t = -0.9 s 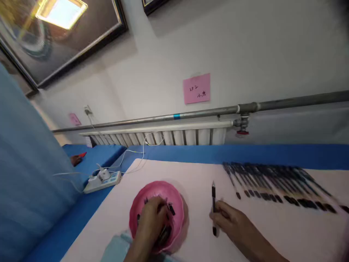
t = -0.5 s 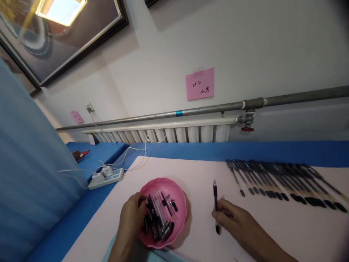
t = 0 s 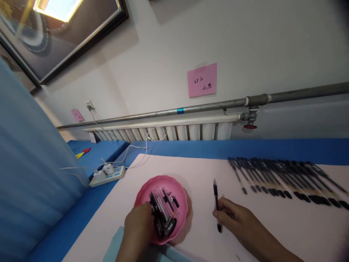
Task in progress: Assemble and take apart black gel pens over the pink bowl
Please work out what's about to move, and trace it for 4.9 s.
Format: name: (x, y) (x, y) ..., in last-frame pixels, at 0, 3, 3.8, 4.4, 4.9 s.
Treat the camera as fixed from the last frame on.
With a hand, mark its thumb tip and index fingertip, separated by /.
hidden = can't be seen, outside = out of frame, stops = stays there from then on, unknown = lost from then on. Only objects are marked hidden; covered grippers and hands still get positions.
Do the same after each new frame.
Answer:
black gel pen: (218, 206) (237, 174) (233, 176) stops
right hand: (214, 209)/(222, 217) (245, 191)/(235, 188) (218, 211)/(222, 221) (220, 211)/(224, 221) (211, 212)/(211, 218)

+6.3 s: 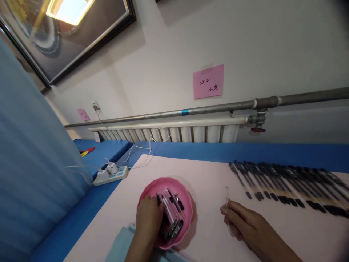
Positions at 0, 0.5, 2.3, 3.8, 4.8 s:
clear pen barrel: (228, 205) (226, 208) (211, 236) (225, 219) (213, 243)
black ink refill: hidden hidden (189, 205) (221, 202) (200, 227)
left hand: (161, 201)/(158, 205) (167, 206)/(166, 209) (187, 202)/(187, 201) (181, 207)/(185, 209) (186, 202)/(182, 195)
right hand: (222, 205)/(230, 221) (221, 207)/(228, 222) (207, 236)/(222, 250) (219, 215)/(229, 228) (210, 248)/(216, 255)

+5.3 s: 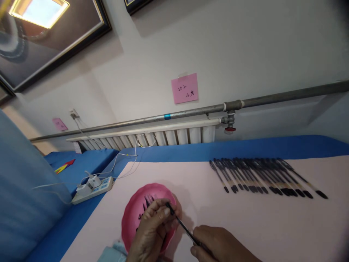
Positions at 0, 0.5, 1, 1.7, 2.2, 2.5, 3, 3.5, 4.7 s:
clear pen barrel: (196, 241) (195, 241) (195, 240) (208, 214) (205, 225) (198, 230) (198, 231) (195, 236) (191, 234)
black rubber pen grip: (170, 209) (177, 215) (183, 221) (205, 197) (193, 211) (186, 219) (186, 221) (184, 224) (183, 221)
silver pen tip cone: hidden hidden hidden hidden (172, 209) (174, 211) (173, 213) (177, 217) (177, 212)
left hand: (170, 206)/(167, 200) (177, 214)/(174, 205) (188, 226)/(185, 221) (167, 210)/(172, 214) (173, 209)/(173, 208) (175, 212)/(174, 207) (172, 212)/(173, 208) (177, 214)/(175, 211) (175, 207)/(178, 206)
right hand: (194, 250)/(200, 256) (194, 249)/(195, 253) (193, 250)/(201, 256) (203, 212)/(205, 220) (198, 224)/(203, 233) (198, 232)/(201, 239) (199, 234)/(200, 238) (197, 240)/(199, 246) (191, 244)/(196, 254)

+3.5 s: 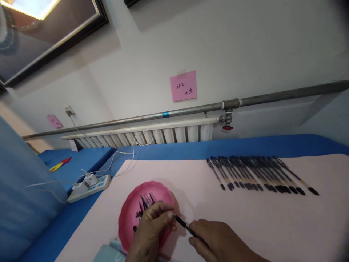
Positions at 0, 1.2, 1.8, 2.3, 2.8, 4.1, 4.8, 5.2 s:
clear pen barrel: (192, 232) (188, 231) (187, 235) (191, 225) (195, 217) (200, 216) stops
black rubber pen grip: (181, 221) (180, 218) (179, 221) (183, 211) (188, 202) (194, 200) stops
silver pen tip cone: (174, 215) (174, 210) (174, 213) (179, 202) (183, 193) (190, 191) stops
left hand: (174, 212)/(172, 209) (172, 205)/(175, 203) (174, 209)/(175, 209) (174, 208)/(176, 207) (144, 196)/(147, 196) (142, 225)/(144, 225) (135, 224)/(143, 217) (145, 223)/(150, 222)
right hand: (193, 237)/(195, 242) (187, 240)/(192, 250) (186, 244)/(193, 255) unknown

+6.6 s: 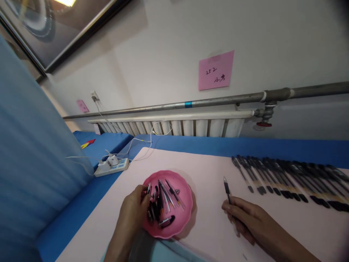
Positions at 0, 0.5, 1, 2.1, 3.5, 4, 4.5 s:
black rubber pen grip: (227, 188) (226, 188) (225, 189) (222, 192) (220, 194) (220, 194) (250, 197)
silver pen tip cone: (225, 180) (224, 179) (223, 181) (219, 183) (217, 184) (216, 185) (259, 189)
left hand: (148, 193)/(150, 190) (162, 202)/(163, 193) (171, 209)/(170, 189) (151, 189)/(147, 174) unknown
right hand: (222, 201)/(230, 216) (222, 201)/(231, 217) (221, 203)/(232, 217) (220, 206)/(233, 220) (219, 209)/(232, 223) (220, 210)/(232, 223) (227, 205)/(223, 210)

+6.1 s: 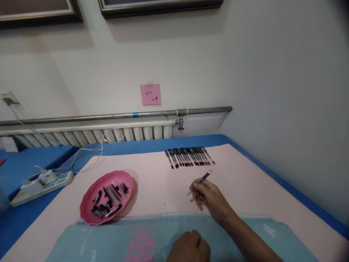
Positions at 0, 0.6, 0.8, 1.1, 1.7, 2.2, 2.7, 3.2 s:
clear pen barrel: (198, 184) (196, 191) (198, 190) (195, 190) (190, 191) (190, 195) (190, 193) (189, 190)
black rubber pen grip: (206, 176) (208, 179) (206, 181) (207, 185) (205, 187) (203, 193) (203, 192) (203, 186)
silver pen tip cone: (210, 172) (213, 174) (211, 176) (214, 182) (212, 185) (212, 193) (212, 192) (210, 183)
black pen end plug: hidden hidden (181, 198) (179, 197) (176, 195) stops
left hand: (200, 248)/(206, 253) (188, 198)/(187, 196) (182, 194)/(179, 195) unknown
right hand: (193, 183)/(193, 186) (193, 185)/(193, 190) (192, 187)/(191, 192) (191, 187)/(188, 190) (188, 188)/(184, 191) (186, 192)/(183, 193) (186, 191)/(182, 192) (187, 185)/(185, 188)

